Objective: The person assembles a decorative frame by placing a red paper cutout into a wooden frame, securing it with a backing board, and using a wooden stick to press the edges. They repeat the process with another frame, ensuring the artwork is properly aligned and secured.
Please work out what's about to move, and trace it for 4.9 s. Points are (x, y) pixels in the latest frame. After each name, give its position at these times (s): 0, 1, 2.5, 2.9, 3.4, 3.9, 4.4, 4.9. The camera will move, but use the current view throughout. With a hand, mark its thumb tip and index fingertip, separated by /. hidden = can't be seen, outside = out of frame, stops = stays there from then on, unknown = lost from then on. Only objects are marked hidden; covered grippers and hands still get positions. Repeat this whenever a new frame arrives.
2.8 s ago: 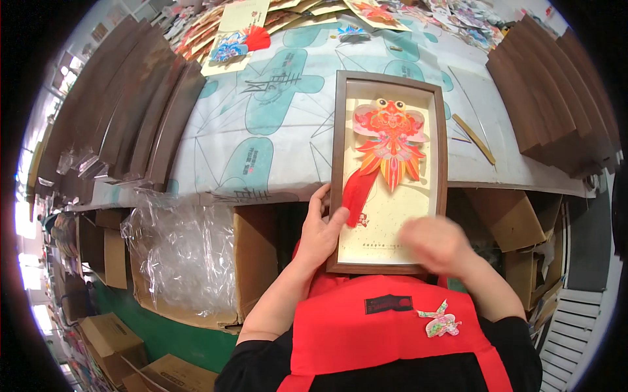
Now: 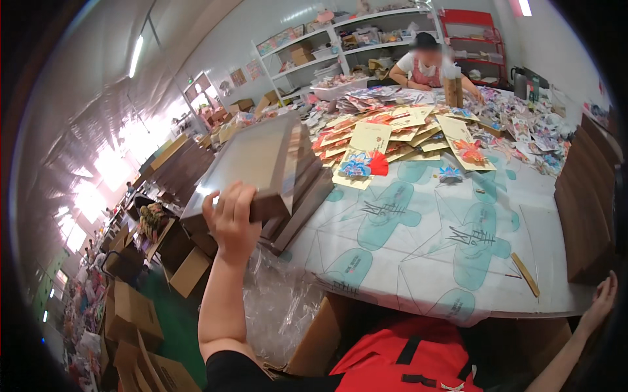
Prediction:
wooden frame with black backing: (247, 169) (431, 267) (448, 265) stops
long thin metal rod: (529, 238) (529, 238) (576, 223) (504, 261) (496, 259) (514, 259) (508, 267) (527, 267)
clear plastic wrap: (247, 169) (433, 267) (448, 264) stops
left hand: (251, 198)/(252, 190) (370, 239)/(373, 246) (392, 282)/(397, 268) stops
right hand: (607, 283)/(609, 273) (540, 274)/(543, 278) (561, 230)/(555, 226) (468, 271)/(463, 273) (445, 279)/(440, 282) (456, 282)/(454, 283) (446, 285)/(444, 285) (469, 285)/(468, 286)

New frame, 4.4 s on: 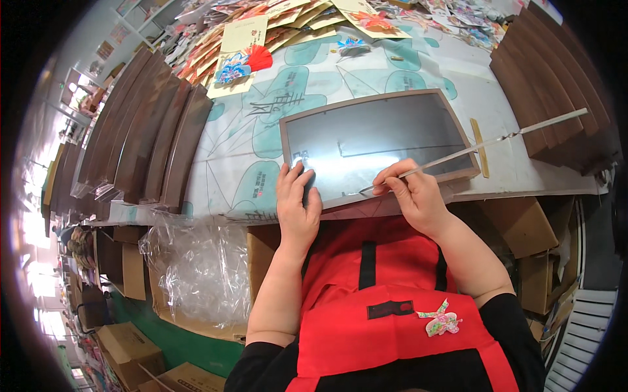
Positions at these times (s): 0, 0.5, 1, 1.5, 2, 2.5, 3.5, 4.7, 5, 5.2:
long thin metal rod: (478, 146) (510, 148) (531, 148) (522, 160) (558, 144) (502, 132) stops
clear plastic wrap: (378, 147) (377, 149) (377, 148) (377, 149) (380, 149) (380, 148) (380, 145) (379, 144) (364, 133) (283, 142)
left hand: (311, 190)/(310, 173) (311, 191)/(309, 173) (310, 192)/(308, 173) (311, 191)/(308, 174) (326, 198)/(324, 179) (375, 201)/(379, 177) (411, 172)/(418, 157) (433, 149)/(431, 140) (343, 87)/(345, 90) (224, 121)/(224, 127)
right hand: (386, 180)/(383, 180) (418, 173)/(417, 174) (453, 163)/(450, 164) (428, 174)/(428, 175) (504, 150)/(499, 152) (481, 159)/(480, 148) (448, 160)/(462, 138) (454, 159)/(464, 143) (458, 158)/(462, 144) (457, 159)/(456, 146)

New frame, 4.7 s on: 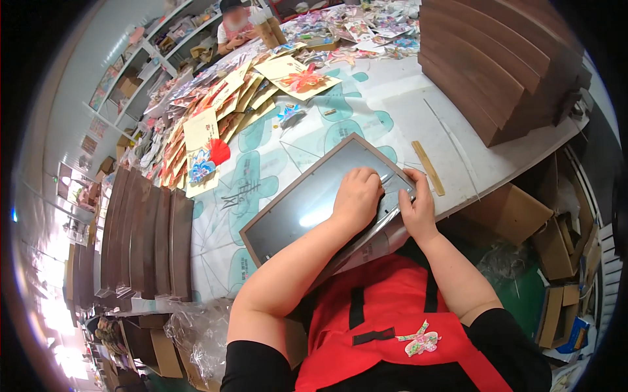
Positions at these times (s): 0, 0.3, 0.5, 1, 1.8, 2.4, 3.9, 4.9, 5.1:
wooden frame with black backing: (329, 206) (331, 212) (322, 216) (331, 218) (325, 227) (321, 231) (325, 185) (329, 201) (329, 201)
clear plastic wrap: (329, 206) (320, 196) (256, 224) (229, 309) (263, 296) (274, 291) (236, 314) (233, 319) (233, 319)
left hand: (380, 191)/(375, 184) (288, 162)/(291, 164) (203, 220)/(204, 225) (196, 324)/(192, 318) (305, 314)/(300, 311) (318, 294)/(312, 288) (194, 340)/(180, 335) unknown
right hand: (404, 191)/(409, 171) (407, 189)/(406, 174) (406, 190)/(401, 178) (412, 185)/(404, 172) (345, 251)/(337, 233) (352, 274)/(330, 240) (345, 228)/(317, 207) unknown

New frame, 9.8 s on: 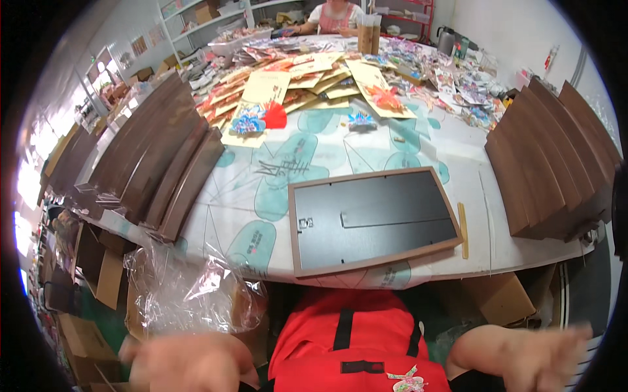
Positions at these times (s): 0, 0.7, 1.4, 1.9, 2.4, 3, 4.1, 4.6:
wooden frame with black backing: (373, 221) (356, 210) (348, 216) (346, 230) (343, 228) (344, 227) (372, 251) (372, 250)
flat wooden stick: (463, 230) (463, 230) (463, 230) (457, 214) (364, 271) (348, 281) (359, 201) (354, 197)
left hand: outside (298, 224)/(300, 205) (345, 263)/(344, 261) (327, 285)/(338, 259) (339, 301)/(345, 267) (338, 300)/(338, 276) (341, 223)/(332, 200) (340, 225)/(332, 201)

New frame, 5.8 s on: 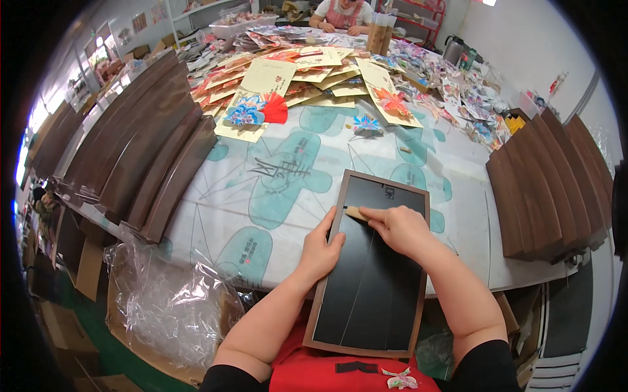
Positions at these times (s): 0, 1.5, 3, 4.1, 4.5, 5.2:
wooden frame with black backing: (373, 265) (382, 264) (361, 240) stops
flat wooden stick: (361, 215) (389, 193) (363, 185) (378, 235) (380, 239) (365, 270)
left hand: (341, 236)/(334, 209) (343, 240)/(333, 213) (364, 181)/(355, 189) (383, 232)/(370, 233) (383, 237)/(375, 243) (384, 282)/(375, 281)
right hand: (374, 223)/(365, 211) (396, 197)/(386, 191) (400, 254)/(406, 231) (406, 248)/(405, 228) stops

